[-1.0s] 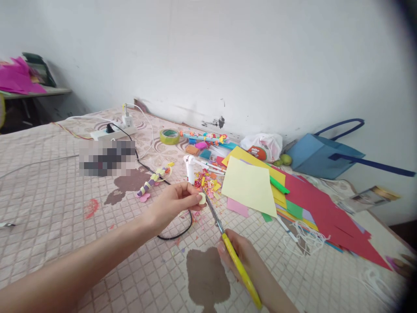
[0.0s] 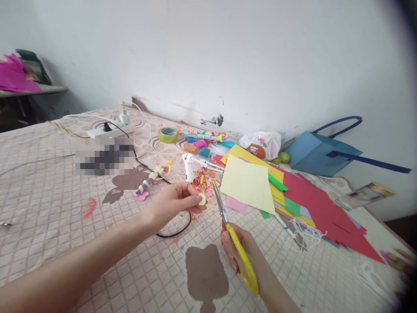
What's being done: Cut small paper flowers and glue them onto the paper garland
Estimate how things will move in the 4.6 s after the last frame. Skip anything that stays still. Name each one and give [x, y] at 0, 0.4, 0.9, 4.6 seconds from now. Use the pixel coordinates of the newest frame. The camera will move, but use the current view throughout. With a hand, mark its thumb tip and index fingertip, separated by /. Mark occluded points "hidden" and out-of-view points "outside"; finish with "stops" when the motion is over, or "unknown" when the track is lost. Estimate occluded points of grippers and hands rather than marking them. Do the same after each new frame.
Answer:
scissors with yellow and red handles: [229, 230] [239, 222] [228, 229] [225, 236]
small pale yellow paper piece: [202, 199] [211, 232] [211, 241] [199, 192]
left hand: [205, 198]/[199, 201] [216, 231]/[208, 230] [216, 242]/[211, 240] [203, 192]/[196, 195]
right hand: [218, 231]/[223, 244] [221, 231]/[227, 232] [214, 239]/[223, 236] [213, 239]/[225, 250]

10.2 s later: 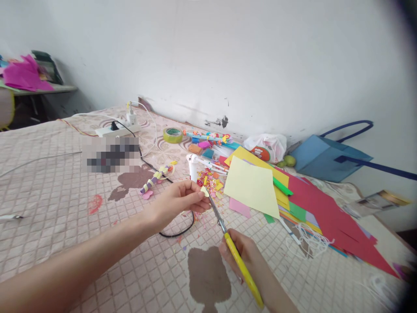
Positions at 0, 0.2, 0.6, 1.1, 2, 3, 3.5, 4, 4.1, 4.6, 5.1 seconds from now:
small pale yellow paper piece: [205, 191] [205, 191] [205, 192] [205, 193] [203, 191] [202, 191] [201, 192] [203, 195] [204, 198] stops

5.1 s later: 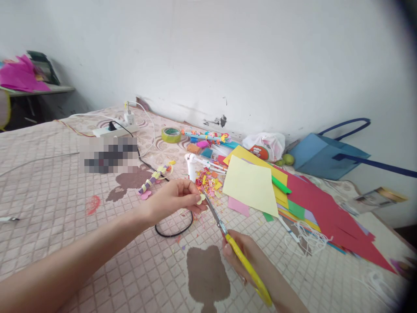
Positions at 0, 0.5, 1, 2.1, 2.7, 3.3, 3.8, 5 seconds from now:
scissors with yellow and red handles: [229, 240] [229, 237] [242, 220] [242, 222] [224, 238] stops
small pale yellow paper piece: [201, 199] [203, 198] [215, 215] [213, 213] [205, 194] stops
left hand: [207, 198]/[201, 200] [208, 199]/[201, 201] [219, 214]/[211, 217] [216, 213]/[208, 217] [206, 193]/[201, 199] stops
right hand: [218, 245]/[227, 256] [222, 240]/[227, 253] [219, 226]/[227, 226] [225, 222]/[228, 231] [210, 237]/[218, 249] stops

